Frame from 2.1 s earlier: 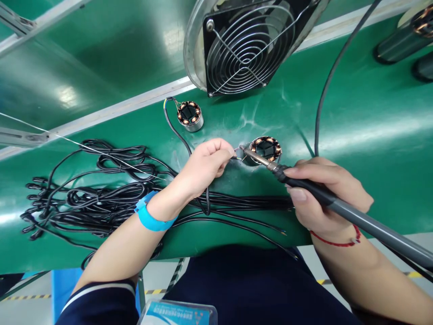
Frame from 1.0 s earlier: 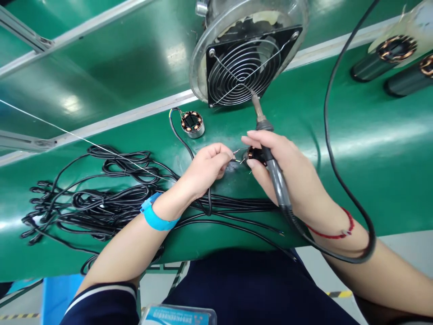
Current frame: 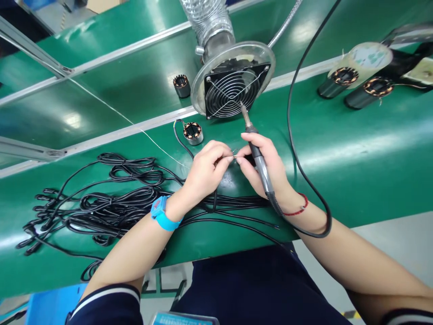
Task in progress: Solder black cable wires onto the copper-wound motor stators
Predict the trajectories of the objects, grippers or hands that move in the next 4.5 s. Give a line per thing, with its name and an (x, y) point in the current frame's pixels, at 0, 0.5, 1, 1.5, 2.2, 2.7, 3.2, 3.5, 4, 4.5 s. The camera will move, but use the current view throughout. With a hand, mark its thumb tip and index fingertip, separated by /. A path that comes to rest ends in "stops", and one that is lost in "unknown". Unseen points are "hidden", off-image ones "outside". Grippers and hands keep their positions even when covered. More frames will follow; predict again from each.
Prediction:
soldering iron: (259, 161) (257, 157) (304, 179) (299, 201) (293, 198) (287, 187) (263, 174) (267, 171) (283, 179) (303, 189)
left hand: (230, 156)/(231, 163) (224, 156)/(225, 160) (227, 161)/(229, 165) stops
right hand: (238, 159)/(238, 135) (241, 154)/(235, 135) (267, 166)/(269, 143) (264, 187)/(261, 178) (262, 187)/(257, 177) (258, 180)/(262, 158) (243, 166)/(236, 146) (248, 160)/(244, 140) unknown

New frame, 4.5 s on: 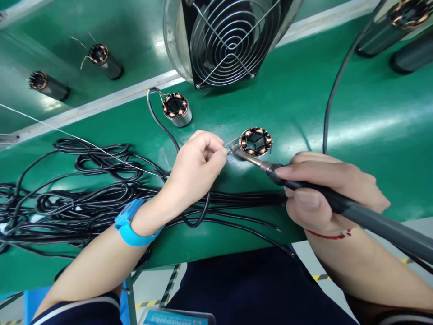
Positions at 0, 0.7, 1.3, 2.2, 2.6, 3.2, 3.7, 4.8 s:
soldering iron: (342, 205) (347, 204) (327, 184) (277, 165) (307, 151) (322, 149) (273, 165) (289, 160)
black power cable: (207, 204) (211, 200) (211, 199) (211, 198) (221, 194) (224, 191) (213, 200) (222, 206)
left hand: (221, 154)/(221, 158) (221, 153)/(220, 160) (222, 153)/(221, 158) (222, 152)/(221, 158) (227, 154)/(226, 164) (219, 151)/(218, 162) (224, 163)/(222, 169) (236, 161)/(237, 165)
right hand: (285, 185)/(258, 170) (297, 187)/(277, 168) (270, 159)/(269, 116) (246, 155)/(241, 127) (258, 146)/(284, 96) (278, 134)/(295, 100) (247, 155)/(241, 129) (249, 155)/(255, 123)

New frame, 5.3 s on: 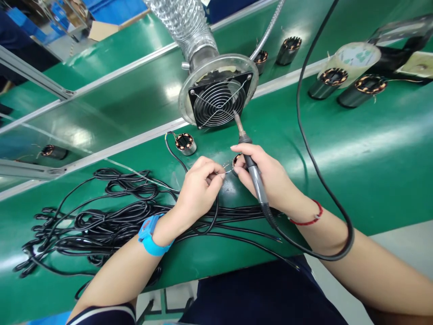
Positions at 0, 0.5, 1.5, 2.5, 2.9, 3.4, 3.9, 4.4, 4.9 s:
soldering iron: (254, 172) (285, 178) (308, 217) (295, 210) (276, 179) (266, 173) (258, 180) (263, 179) (258, 183)
copper-wound motor stator: (239, 163) (245, 165) (245, 165) (245, 165) (245, 166) (244, 165) (245, 175) (245, 174) (240, 173)
black power cable: (216, 209) (214, 213) (216, 215) (216, 215) (216, 216) (219, 210) (208, 207) stops
left hand: (220, 174)/(224, 178) (221, 175)/(224, 178) (224, 174)/(226, 180) (223, 174)/(226, 180) (223, 174)/(226, 178) (225, 176)/(222, 169) (223, 170)/(218, 174) (232, 174)/(222, 178) (232, 172)/(232, 181)
right hand: (238, 167)/(228, 149) (255, 169)/(244, 149) (271, 204)/(267, 188) (262, 199)/(260, 180) (250, 173)/(237, 154) (245, 169)/(236, 150) (241, 179)/(231, 159) (246, 177)/(234, 158) (240, 175)/(229, 161)

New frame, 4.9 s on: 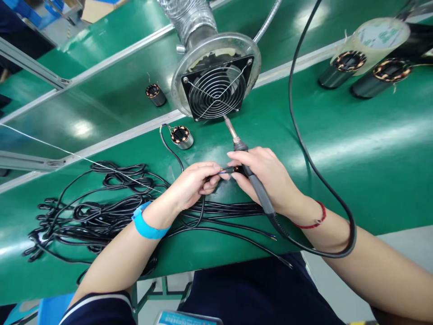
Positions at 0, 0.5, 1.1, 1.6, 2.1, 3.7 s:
soldering iron: (254, 181) (267, 172) (291, 161) (287, 163) (295, 164) outside
copper-wound motor stator: (237, 169) (232, 169) (191, 153) stops
copper-wound motor stator: (156, 95) (156, 95) (127, 100) hidden hidden (262, 132)
copper-wound motor stator: hidden (151, 78) (151, 78) (143, 88) (135, 94) (289, 123)
black power cable: (203, 206) (195, 202) (192, 183) stops
left hand: (227, 168)/(227, 178) (207, 157)/(209, 165) (139, 102)/(132, 94) (148, 107)/(139, 100) (146, 107)/(137, 103) (183, 147)/(179, 137)
right hand: (235, 172)/(225, 157) (244, 163)/(236, 142) (264, 152)/(257, 130) (263, 153)/(256, 134) (275, 147)/(262, 131) (380, 137)/outside

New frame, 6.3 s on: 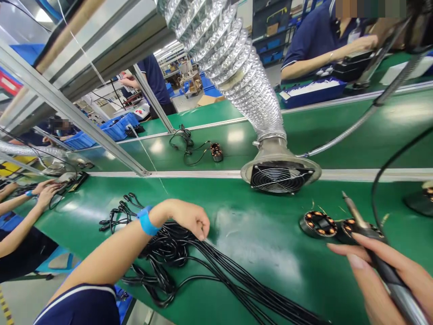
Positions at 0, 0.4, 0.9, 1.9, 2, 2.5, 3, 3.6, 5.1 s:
soldering iron: (386, 271) (370, 286) (366, 278) (320, 272) (312, 269) (317, 268) (316, 269) (309, 273) (387, 291)
copper-wound motor stator: (318, 226) (319, 227) (323, 229) (293, 244) (292, 243) (293, 246) (293, 249) (290, 252) (304, 250)
left hand: (201, 243)/(201, 241) (293, 270)/(284, 271) (294, 266)/(283, 274) (271, 243)/(267, 248) (271, 248)/(269, 252) (277, 228)/(266, 232) (275, 225)/(275, 230) (276, 227)/(272, 232) (208, 224)/(214, 214)
right hand: (342, 257)/(342, 234) (330, 252)/(327, 231) (338, 254)/(329, 232) (297, 258)/(294, 232) (293, 257)/(291, 232) (291, 256)/(291, 232) (288, 256)/(290, 233) (285, 258)/(282, 236) (338, 258)/(348, 234)

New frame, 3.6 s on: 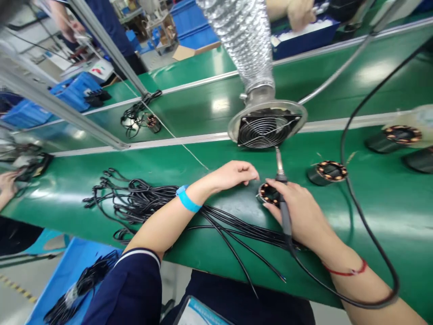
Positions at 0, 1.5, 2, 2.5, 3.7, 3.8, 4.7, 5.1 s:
soldering iron: (284, 206) (342, 205) (339, 205) (335, 208) (356, 228) (354, 227) (332, 223) (319, 212)
copper-wound motor stator: (270, 194) (281, 190) stops
black power cable: hidden (205, 171) (208, 188) (216, 190) (270, 208) (270, 207) (281, 206) (274, 205)
left hand: (260, 175)/(256, 180) (196, 183)/(202, 175) (228, 224)/(229, 222) (259, 215)/(258, 217) (266, 206)/(252, 214) (266, 205)/(253, 213) (285, 204)/(272, 222) (277, 204)/(270, 206)
right hand: (266, 199)/(264, 182) (309, 189)/(320, 169) (311, 190)/(319, 169) (310, 191)/(313, 172) (307, 211)/(323, 190) (305, 210)/(323, 191) (292, 207)/(309, 187) (285, 202)/(296, 182)

